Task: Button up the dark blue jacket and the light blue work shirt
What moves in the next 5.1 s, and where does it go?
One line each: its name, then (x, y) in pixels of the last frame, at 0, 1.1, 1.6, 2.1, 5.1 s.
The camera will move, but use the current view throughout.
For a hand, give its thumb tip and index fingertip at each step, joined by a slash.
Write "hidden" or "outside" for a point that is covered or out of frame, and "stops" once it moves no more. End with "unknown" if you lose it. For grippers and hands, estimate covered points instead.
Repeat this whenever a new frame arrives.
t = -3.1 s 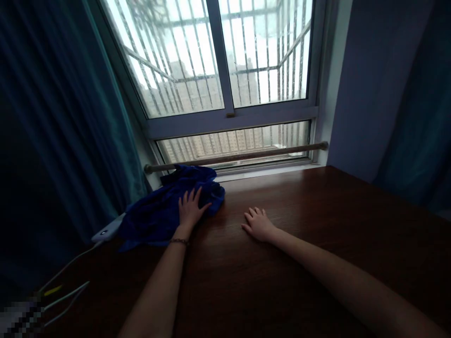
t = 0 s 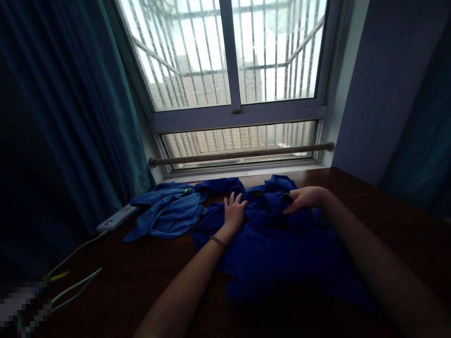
dark blue jacket with neon stripes: (275, 242) (281, 233) (284, 219) (282, 240) hidden
right hand: (285, 213)/(281, 213) (307, 165)/(305, 167) (314, 169)/(315, 160) unknown

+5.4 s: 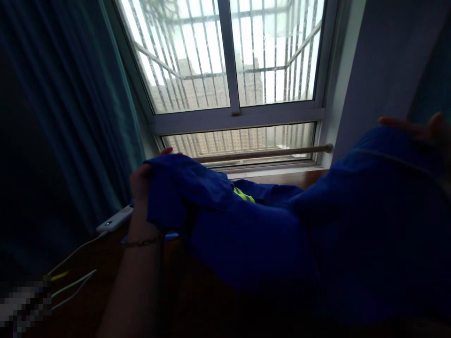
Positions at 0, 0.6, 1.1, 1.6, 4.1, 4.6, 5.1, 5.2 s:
dark blue jacket with neon stripes: (289, 235) (278, 254) (268, 238) (265, 227) stops
left hand: (157, 161)/(170, 152) (242, 199)/(244, 196) (247, 204)/(243, 199) (251, 192)/(250, 190) (259, 204)/(260, 198) stops
right hand: (417, 123)/(366, 133) (307, 195)/(314, 197) (296, 192)/(298, 193) (307, 201)/(308, 201) unknown

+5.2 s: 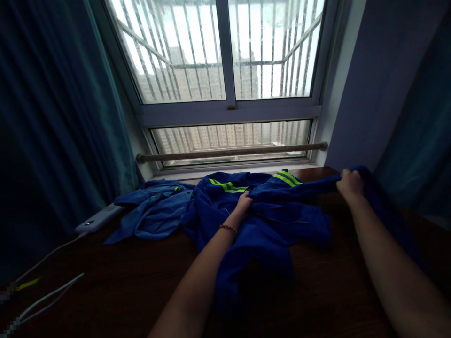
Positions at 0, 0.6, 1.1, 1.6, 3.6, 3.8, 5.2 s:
dark blue jacket with neon stripes: (259, 223) (260, 223) (256, 224) (244, 217) (266, 264) (268, 246) (271, 251)
left hand: (254, 203)/(256, 196) (254, 203)/(255, 198) (263, 191)/(259, 183) (238, 160)/(237, 158) (248, 205)/(252, 203) (268, 216)/(270, 213) (276, 223)/(288, 220)
right hand: (341, 182)/(341, 178) (307, 197)/(313, 196) (287, 204)/(287, 200) (272, 200)/(273, 194) (253, 262)/(247, 266) (248, 198)/(247, 197) unknown

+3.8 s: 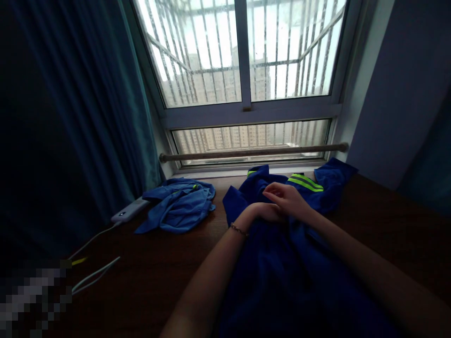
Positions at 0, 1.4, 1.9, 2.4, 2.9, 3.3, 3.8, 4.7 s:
dark blue jacket with neon stripes: (285, 246) (289, 251) (288, 249) (279, 245) (276, 245) (280, 245) (296, 241) (293, 243)
left hand: (285, 217)/(287, 214) (294, 224)/(307, 221) (284, 202)/(292, 200) (186, 163)/(160, 168) (264, 186)/(263, 182) (273, 205)/(270, 198) (281, 206)/(276, 197) (269, 216)/(268, 205)

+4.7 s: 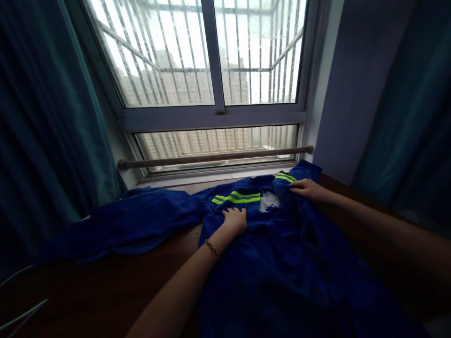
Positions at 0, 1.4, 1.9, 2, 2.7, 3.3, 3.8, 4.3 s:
dark blue jacket with neon stripes: (268, 246) (268, 251) (263, 244) (261, 241) (264, 239) (261, 240) stops
left hand: (245, 221)/(243, 210) (247, 214)/(243, 212) (253, 229)/(254, 211) (250, 227)/(251, 209) (256, 200)/(252, 199) (250, 200)/(249, 199) (248, 195)/(251, 197) (247, 197)/(249, 193)
right hand: (292, 191)/(289, 190) (407, 290)/(370, 285) (267, 195)/(272, 190) (267, 191)/(270, 187) (286, 185)/(284, 184) (274, 174)/(273, 183) (265, 191)/(266, 191) (261, 206)/(254, 199)

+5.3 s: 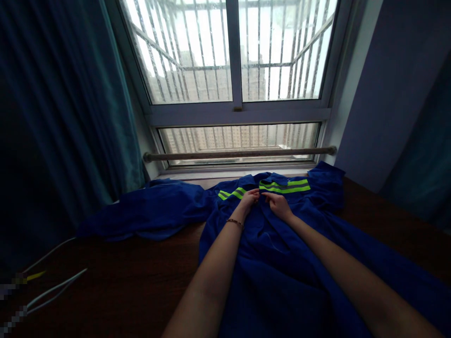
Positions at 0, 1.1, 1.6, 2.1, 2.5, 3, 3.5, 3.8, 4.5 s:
left hand: (262, 198)/(263, 192) (264, 198)/(265, 192) (263, 205)/(262, 202) (265, 196)/(261, 196) (263, 199)/(261, 196) (263, 195)/(261, 193) (266, 197)/(264, 198) (264, 194)/(260, 196) (260, 195)/(255, 193)
right hand: (271, 201)/(261, 194) (271, 200)/(265, 194) (284, 192)/(279, 193) (276, 192)/(272, 189) (270, 195)/(267, 193) (270, 191)/(266, 194) (266, 200)/(268, 201) (265, 201)/(263, 196) (265, 201)/(264, 195)

